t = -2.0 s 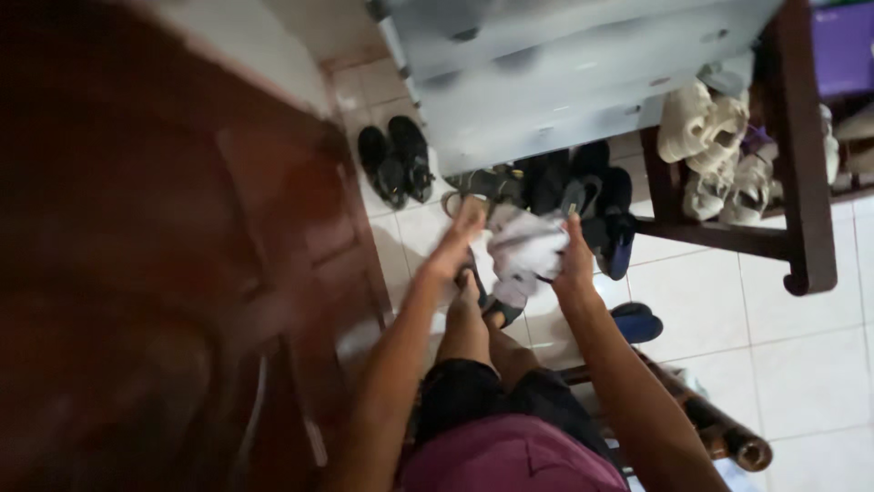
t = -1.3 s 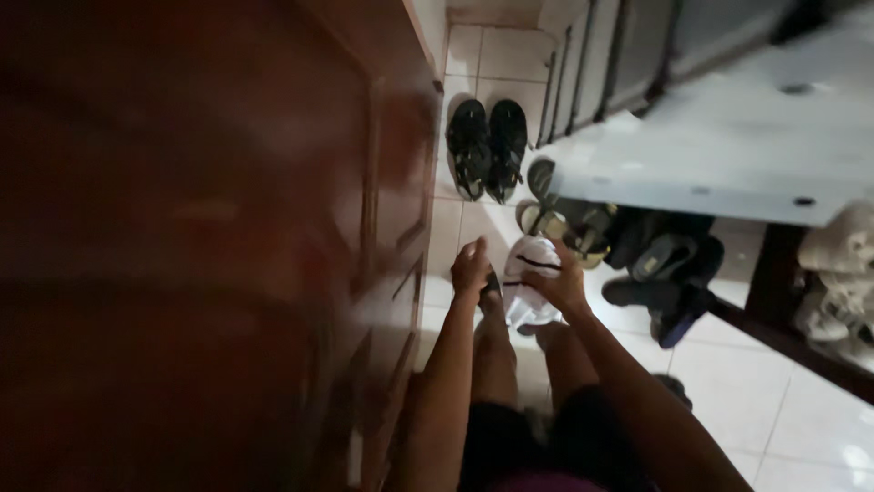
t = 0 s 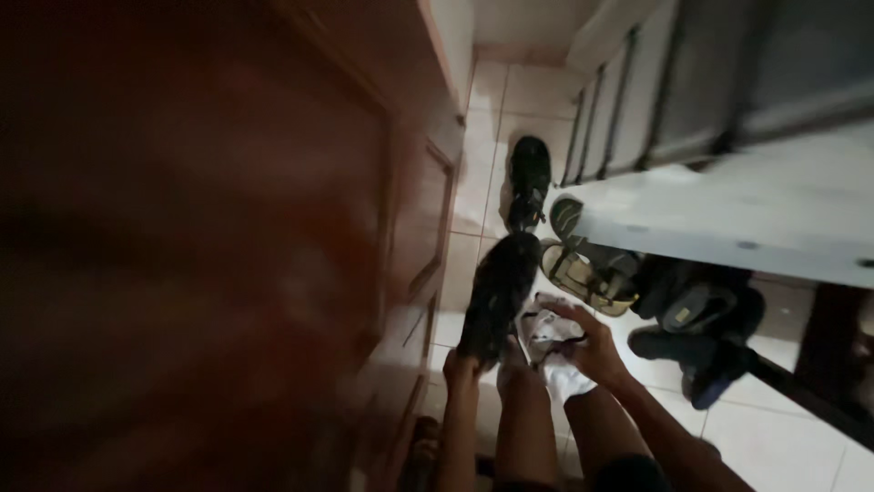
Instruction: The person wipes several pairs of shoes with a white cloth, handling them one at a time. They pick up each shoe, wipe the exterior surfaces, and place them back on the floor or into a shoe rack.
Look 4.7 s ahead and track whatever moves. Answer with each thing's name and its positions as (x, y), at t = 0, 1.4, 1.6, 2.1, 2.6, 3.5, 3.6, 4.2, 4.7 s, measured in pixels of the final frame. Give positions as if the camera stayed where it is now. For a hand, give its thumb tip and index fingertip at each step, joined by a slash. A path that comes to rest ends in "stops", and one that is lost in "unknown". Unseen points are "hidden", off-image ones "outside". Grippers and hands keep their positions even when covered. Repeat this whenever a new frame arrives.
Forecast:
white cloth with dark stripe: (553, 342) outside outside outside outside outside outside outside outside
black closed-toe shoe: (500, 297) outside outside outside outside outside outside outside outside
left hand: (476, 352)/(470, 338) outside outside outside outside/(805, 466) outside/(767, 478) outside/(792, 482) outside (821, 480)/(821, 459)
right hand: (548, 339)/(547, 297) outside outside outside outside outside outside outside outside

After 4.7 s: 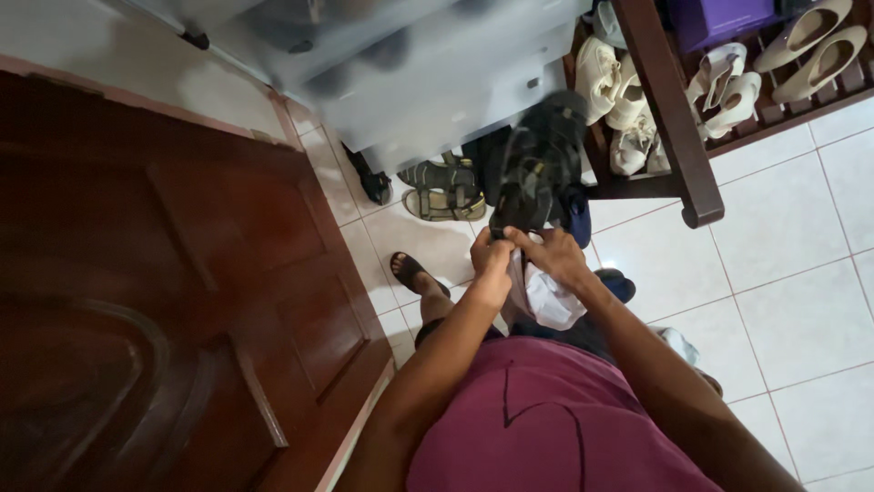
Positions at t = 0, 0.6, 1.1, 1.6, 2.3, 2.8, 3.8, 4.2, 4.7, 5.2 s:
white cloth with dark stripe: (549, 291) (548, 292) (540, 285) (536, 283) (526, 276) (486, 200) (471, 217) (466, 223) (478, 218) (475, 238)
black closed-toe shoe: (538, 164) (512, 193) (519, 185) (514, 194) (501, 190) (447, 125) hidden hidden hidden hidden
black closed-toe shoe: (369, 175) (369, 175) (369, 175) (369, 175) (369, 175) (369, 175) (369, 175) (369, 175) (376, 167) (373, 198)
translucent plastic cabinet flap: (451, 102) (451, 102) (451, 102) (467, 100) (488, 90) (467, 64) (525, 132) (535, 98) stops
left hand: (511, 241)/(507, 229) (508, 262)/(506, 257) (418, 130)/(399, 125) (377, 148)/(356, 154) (363, 121)/(365, 126) (352, 87)/(353, 97) (396, 149)/(400, 156) (393, 207)/(404, 209) (401, 193)/(387, 204) (393, 225)/(383, 235)
right hand: (517, 234)/(528, 239) (544, 241)/(548, 235) (543, 244)/(545, 234) (539, 244)/(540, 234) (525, 240)/(527, 231) (479, 159)/(480, 152) (450, 110)/(456, 113) (466, 192)/(459, 203) (478, 211)/(481, 206) (496, 241)/(480, 230)

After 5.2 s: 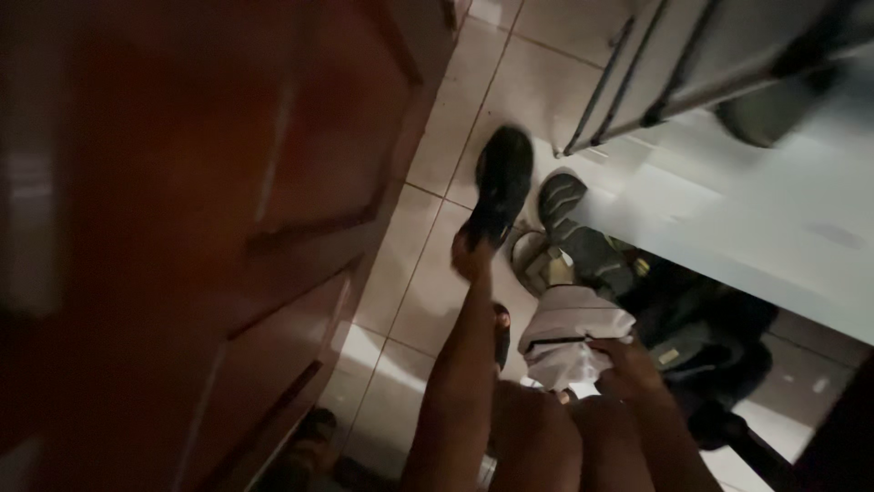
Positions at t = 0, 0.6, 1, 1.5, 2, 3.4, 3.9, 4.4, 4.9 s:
white cloth with dark stripe: (574, 339) outside outside hidden outside outside outside (866, 389) (829, 250)
black closed-toe shoe: (498, 186) outside outside outside hidden outside outside outside hidden
translucent plastic cabinet flap: (765, 232) (765, 232) (765, 232) (765, 232) (765, 232) (765, 232) outside outside outside
left hand: (485, 226)/(461, 224) outside outside outside outside (745, 345)/(718, 318) outside outside outside
right hand: (599, 371)/(591, 337) outside/(802, 474) outside unknown

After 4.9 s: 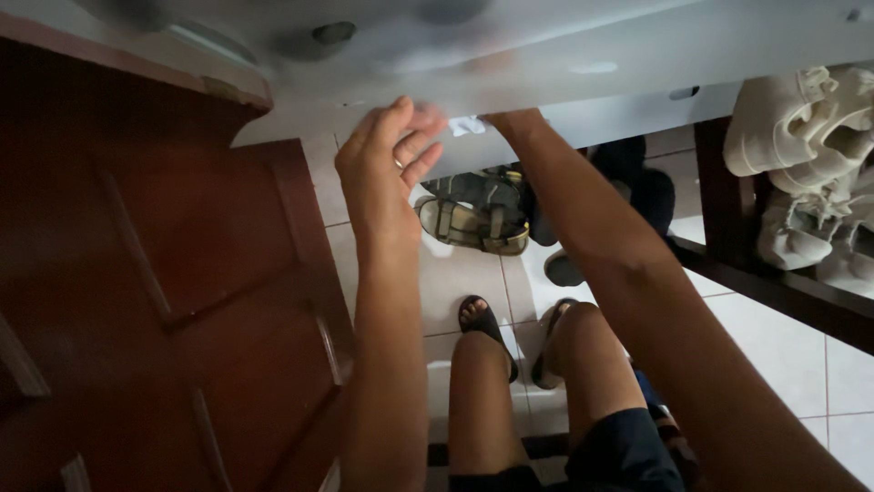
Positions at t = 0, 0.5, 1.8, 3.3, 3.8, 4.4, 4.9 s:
white cloth with dark stripe: (466, 126) (478, 163) (514, 255) outside outside outside outside
tan strap sandal: (472, 224) (472, 224) (468, 217) (512, 323) (604, 319) (727, 416) (700, 383)
translucent plastic cabinet flap: (580, 75) (533, 72) hidden hidden hidden hidden hidden
left hand: (400, 104)/(413, 111) (398, 140)/(408, 147) (472, 272)/(473, 276) (543, 414)/(515, 327) (586, 425)/(555, 342) outside/(617, 427) (628, 433)/(593, 374)
right hand: (446, 90)/(450, 46) (479, 163)/(490, 125) (503, 240)/(518, 226) outside outside outside (854, 385)/outside

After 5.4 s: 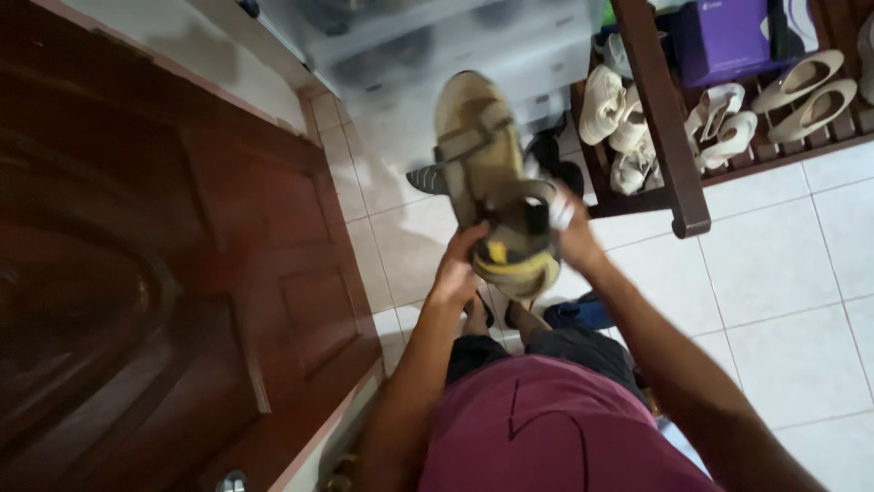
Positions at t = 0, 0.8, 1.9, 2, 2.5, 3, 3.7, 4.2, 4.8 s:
white cloth with dark stripe: (557, 208) (526, 292) (503, 285) (505, 287) (504, 286) (482, 175) (438, 69) (457, 119) (472, 203)
tan strap sandal: (492, 184) (453, 184) (496, 199) (499, 202) (501, 197) (476, 79) hidden hidden hidden
translucent plastic cabinet flap: (457, 57) (457, 57) (453, 67) (457, 70) (456, 66) outside outside (439, 43) (398, 84)
left hand: (481, 225)/(490, 213) (458, 207)/(436, 198) (412, 114)/(412, 120) (412, 116)/(410, 119) (401, 109)/(401, 109) (354, 7)/(362, 16) (375, 4)/(381, 17) (372, 34)/(378, 46) (429, 194)/(424, 194)
right hand: (545, 226)/(538, 194) (518, 272)/(518, 227) (504, 262)/(516, 256) (504, 262)/(515, 256) (505, 261)/(527, 249) (475, 144)/(486, 127) (439, 20)/(453, 26) (468, 109)/(485, 92) (482, 196)/(490, 195)

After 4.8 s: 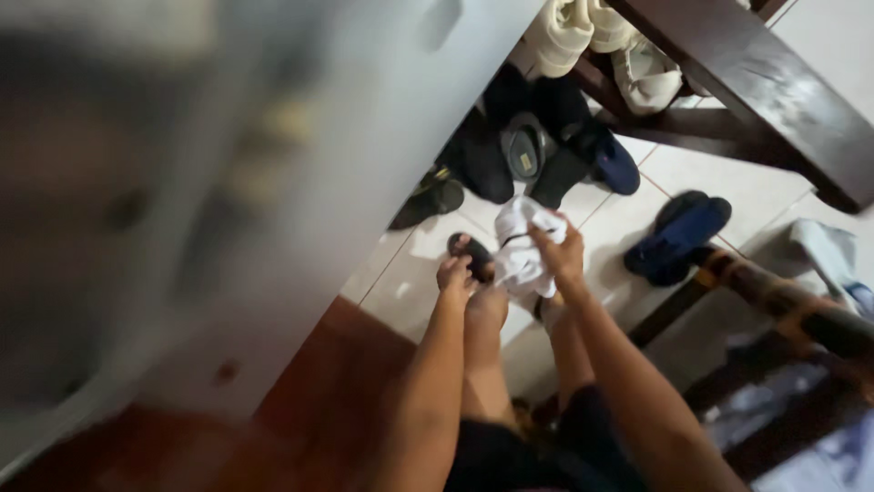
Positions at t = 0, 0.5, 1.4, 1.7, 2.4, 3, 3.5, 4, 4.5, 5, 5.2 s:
white cloth with dark stripe: (526, 246) (493, 241) (583, 282) (683, 372) (646, 430) (669, 392) (789, 325) (781, 387) (798, 349) outside (832, 485)
tan strap sandal: (427, 201) (425, 223) (510, 252) (614, 297) (637, 464) (601, 470) (588, 448) (603, 471) (619, 437) (652, 427) (706, 431)
left hand: (469, 252)/(464, 251) (438, 204)/(443, 215) (513, 264)/(510, 262) (595, 389)/(514, 325) outside/(586, 477) outside/(552, 487) outside/(549, 486) outside outside/(570, 475) outside/(611, 455) outside/(638, 456)
right hand: (532, 230)/(541, 217) (497, 236)/(504, 222) (587, 286)/(598, 258) (656, 429)/(673, 383) (669, 444)/(673, 420) (695, 432)/(674, 390) (757, 361)/(761, 331) (736, 418)/(779, 399) (736, 424)/(779, 375) outside outside

